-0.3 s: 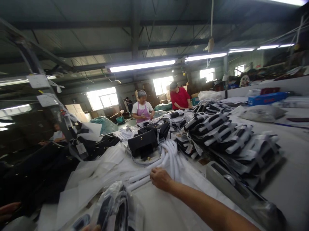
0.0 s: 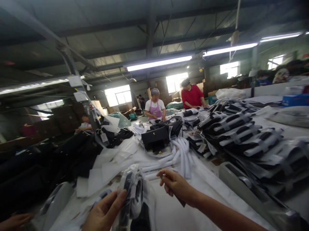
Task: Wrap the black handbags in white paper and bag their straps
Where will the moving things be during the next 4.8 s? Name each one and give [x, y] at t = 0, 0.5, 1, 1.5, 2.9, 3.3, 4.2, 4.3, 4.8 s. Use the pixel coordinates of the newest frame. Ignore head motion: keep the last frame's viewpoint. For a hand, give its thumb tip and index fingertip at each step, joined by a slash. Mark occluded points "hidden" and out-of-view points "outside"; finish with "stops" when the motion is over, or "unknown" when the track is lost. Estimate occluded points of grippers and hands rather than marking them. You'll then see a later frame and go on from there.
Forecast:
black handbag with plastic-wrapped strap: [135, 204] [145, 226] outside outside outside [166, 230] [171, 229] [171, 228] outside
small white paper strip: [180, 199] [184, 229] outside hidden [176, 227] [150, 200] [164, 215] [163, 214] [161, 217]
left hand: [127, 192]/[131, 189] [136, 193]/[144, 194] [151, 200]/[156, 199] [158, 207]/[162, 204] [157, 210]/[156, 196] [162, 212]/[159, 204] [166, 215]/[163, 206] [167, 219]/[164, 208] [166, 221]/[163, 211]
right hand: [161, 175]/[158, 178] [150, 201]/[151, 208] [163, 221]/[156, 213] [156, 212]/[151, 205] outside/[160, 194] [165, 215]/[159, 192] [165, 211]/[160, 199] [164, 209]/[158, 203] [169, 225]/[159, 210]

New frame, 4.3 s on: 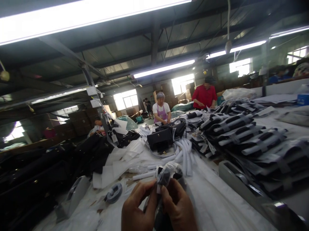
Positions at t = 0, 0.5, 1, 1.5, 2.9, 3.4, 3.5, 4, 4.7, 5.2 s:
piece of clear tape: hidden hidden hidden hidden hidden [280, 212] [283, 215] [167, 202] [158, 195] [157, 189]
left hand: [160, 189]/[160, 185] [160, 190]/[159, 186] [153, 196]/[158, 188] [156, 205]/[158, 187] unknown
right hand: [160, 185]/[157, 185] [161, 192]/[156, 188] [158, 188]/[159, 191] [160, 190]/[159, 193] [266, 181]/[263, 192] [283, 211]/[286, 221] [287, 217]/[290, 227] [169, 201]/[167, 209] [158, 194]/[168, 210] [160, 191]/[162, 204]

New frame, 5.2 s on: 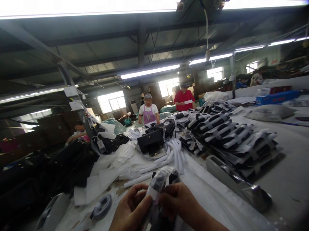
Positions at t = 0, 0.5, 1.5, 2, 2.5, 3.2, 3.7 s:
black handbag with plastic-wrapped strap: [160, 200] [163, 203] [168, 198] stops
small white paper strip: [152, 193] [164, 193] [175, 185] [179, 182] hidden hidden hidden
small clear plastic wrapper: hidden hidden hidden [89, 226] [95, 188] [147, 176] [158, 173]
left hand: [151, 193]/[150, 189] [161, 196]/[156, 195] outside [91, 223]/[88, 224] [89, 176]/[91, 181] [139, 160]/[141, 169] [153, 165]/[153, 160]
right hand: [157, 196]/[160, 209] [160, 187]/[162, 172] unknown

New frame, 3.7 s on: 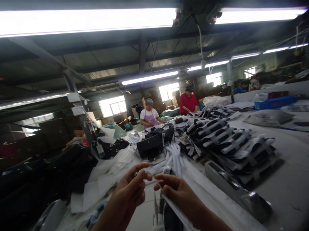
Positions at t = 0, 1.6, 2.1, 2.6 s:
small clear plastic wrapper: [153, 178] [161, 228] [159, 230] outside
right hand: [161, 187]/[154, 179] outside outside outside

